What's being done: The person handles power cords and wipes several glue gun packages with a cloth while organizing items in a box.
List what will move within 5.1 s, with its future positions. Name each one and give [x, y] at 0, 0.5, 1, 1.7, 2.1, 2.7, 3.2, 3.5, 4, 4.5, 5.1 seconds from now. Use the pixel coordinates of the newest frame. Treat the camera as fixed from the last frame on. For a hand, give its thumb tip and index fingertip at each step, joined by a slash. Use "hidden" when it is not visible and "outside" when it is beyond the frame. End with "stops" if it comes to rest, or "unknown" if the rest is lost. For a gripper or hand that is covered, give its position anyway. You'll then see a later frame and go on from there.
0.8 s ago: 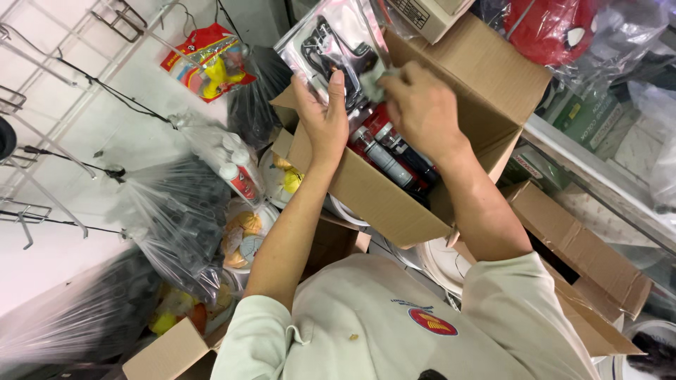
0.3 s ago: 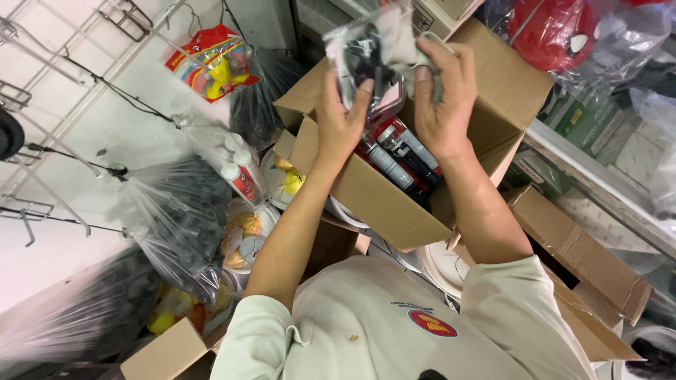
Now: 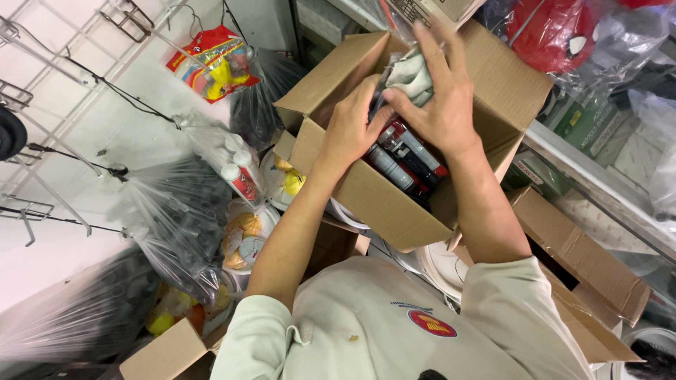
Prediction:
black glue gun in clear plastic package: [387, 72] [419, 67] [392, 73] [386, 86] [383, 84] [373, 103] [403, 72] [370, 80] [380, 88] [384, 78] [333, 33]
pale green wiping cloth: [410, 77] [442, 90] [453, 64] [408, 90] [396, 101] [397, 103] [428, 101] [408, 93] [406, 89] [376, 100] [388, 91]
left hand: [395, 106]/[381, 73] [402, 116]/[366, 63] [380, 101]/[371, 77] [386, 109]/[377, 87] [384, 110]/[374, 86] [387, 111]/[379, 88] [382, 115]/[369, 75] [374, 97]/[370, 81] [381, 102]/[374, 77] [370, 112]/[373, 77] [322, 56]/[325, 41]
right hand: [390, 97]/[424, 33] [473, 38]/[464, 38] [467, 44]/[479, 29] [393, 98]/[390, 85] [385, 115]/[382, 98] [393, 128]/[386, 61] [407, 94]/[435, 47] [403, 87]/[437, 41] [409, 82]/[405, 66] [374, 128]/[364, 119] [358, 134]/[385, 31]

